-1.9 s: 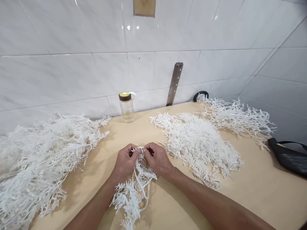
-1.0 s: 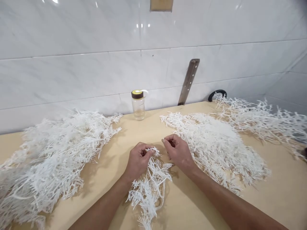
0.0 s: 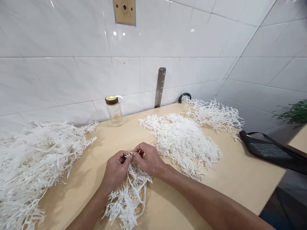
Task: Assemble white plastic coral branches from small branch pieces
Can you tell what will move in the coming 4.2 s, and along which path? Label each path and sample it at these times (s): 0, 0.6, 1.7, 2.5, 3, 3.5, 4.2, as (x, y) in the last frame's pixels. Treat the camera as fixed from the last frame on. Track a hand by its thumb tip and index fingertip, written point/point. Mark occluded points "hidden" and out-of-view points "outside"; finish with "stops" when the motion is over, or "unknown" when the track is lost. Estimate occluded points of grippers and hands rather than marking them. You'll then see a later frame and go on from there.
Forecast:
left hand: (133, 156)/(133, 156) (131, 154)/(131, 156) (128, 155)/(127, 160) (126, 155)/(125, 162) (129, 156)/(129, 163) (128, 153)/(129, 159) (130, 156)/(130, 161)
right hand: (136, 153)/(133, 154) (134, 154)/(134, 156) (132, 157)/(133, 158) (130, 159)/(132, 161) (135, 155)/(137, 155) (142, 146)/(141, 145) (134, 155)/(133, 158)

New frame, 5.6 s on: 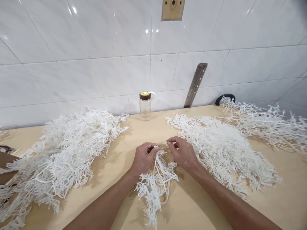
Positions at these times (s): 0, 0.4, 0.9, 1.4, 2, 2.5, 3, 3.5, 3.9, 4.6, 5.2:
white plastic coral branch: (155, 183) (157, 183) (156, 180) (157, 180) (157, 182) (156, 185) (156, 185) (156, 187) (155, 185) (156, 186) (157, 191)
left hand: (159, 147)/(160, 148) (160, 147)/(160, 147) (161, 151)/(161, 147) (159, 149)/(159, 147) (158, 150)/(160, 148) (160, 149)/(163, 147) (161, 151)/(164, 148) (160, 149)/(165, 150) (157, 149)/(161, 150) (157, 150)/(160, 151) (162, 152)/(154, 159)
right hand: (170, 143)/(168, 144) (164, 147)/(162, 148) (165, 146)/(163, 145) (163, 148)/(160, 148) (161, 149)/(163, 151) (159, 150)/(160, 149) (160, 149)/(159, 150) (160, 152)/(159, 153) (162, 153)/(161, 154) (161, 153)/(161, 157) (162, 156)/(163, 160)

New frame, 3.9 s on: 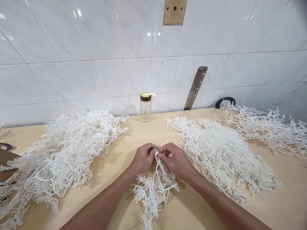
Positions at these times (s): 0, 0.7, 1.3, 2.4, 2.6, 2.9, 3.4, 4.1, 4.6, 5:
left hand: (157, 150)/(160, 151) (156, 152)/(159, 152) (161, 153)/(153, 160) (160, 150)/(156, 152) (160, 149)/(156, 151) (160, 150)/(156, 153) (160, 151)/(157, 154) (161, 151)/(156, 155) (159, 147)/(154, 153) (159, 147)/(155, 153)
right hand: (161, 154)/(160, 155) (160, 154)/(160, 158) (161, 157)/(162, 161) (163, 156)/(163, 159) (162, 154)/(161, 153) (163, 150)/(160, 149) (162, 155)/(161, 158) (162, 157)/(162, 161) (172, 140)/(173, 143) (167, 147)/(164, 146)

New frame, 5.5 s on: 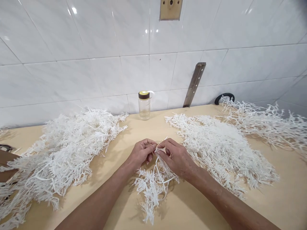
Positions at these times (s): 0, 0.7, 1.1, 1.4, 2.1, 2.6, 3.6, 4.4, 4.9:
white plastic coral branch: (154, 181) (157, 179) (157, 180) (157, 179) (159, 181) (161, 184) (160, 186) (163, 189) (163, 188)
left hand: (159, 145)/(156, 146) (163, 148)/(159, 147) (160, 143)/(160, 146) (160, 144)/(160, 145) (162, 150)/(160, 146) (158, 149)/(160, 149) (154, 151)/(157, 153) (156, 157)/(158, 160) (156, 153)/(158, 156)
right hand: (160, 150)/(159, 150) (163, 147)/(160, 147) (163, 146)/(161, 148) (165, 147)/(161, 146) (164, 147)/(161, 148) (160, 147)/(159, 150) (161, 148)/(160, 152) (166, 145)/(164, 150) (161, 145)/(162, 148)

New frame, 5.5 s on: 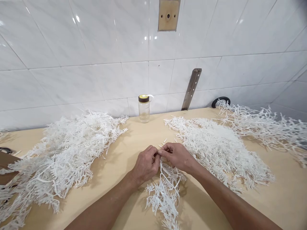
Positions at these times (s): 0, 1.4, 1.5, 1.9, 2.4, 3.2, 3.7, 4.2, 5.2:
white plastic coral branch: (165, 190) (159, 178) (159, 177) (161, 180) (160, 180) (158, 179) (158, 179) (159, 182) (156, 183)
left hand: (157, 155)/(158, 160) (159, 146)/(157, 147) (161, 149)/(157, 146) (161, 150)/(157, 150) (161, 149)/(158, 150) stops
right hand: (159, 151)/(161, 156) (161, 147)/(162, 148) (162, 146)/(162, 148) (164, 147)/(165, 149) (162, 146)/(165, 148) (161, 147)/(161, 149) (160, 148)/(160, 149) (161, 147)/(160, 148) (165, 148)/(162, 144)

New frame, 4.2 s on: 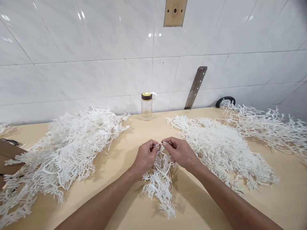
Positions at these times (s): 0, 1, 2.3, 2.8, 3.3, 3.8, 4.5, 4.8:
white plastic coral branch: (160, 178) (157, 179) (157, 181) (157, 183) (158, 182) (158, 183) (159, 186) (157, 183)
left hand: (162, 146)/(161, 149) (162, 145)/(161, 149) (162, 149)/(158, 155) (163, 149)/(162, 152) (161, 147)/(159, 151) (160, 149)/(161, 152) (161, 150)/(157, 156) (160, 148)/(156, 153)
right hand: (163, 144)/(162, 146) (167, 145)/(164, 142) (168, 147)/(165, 150) (174, 139)/(175, 139) (164, 150)/(164, 153) (163, 148)/(164, 151) stops

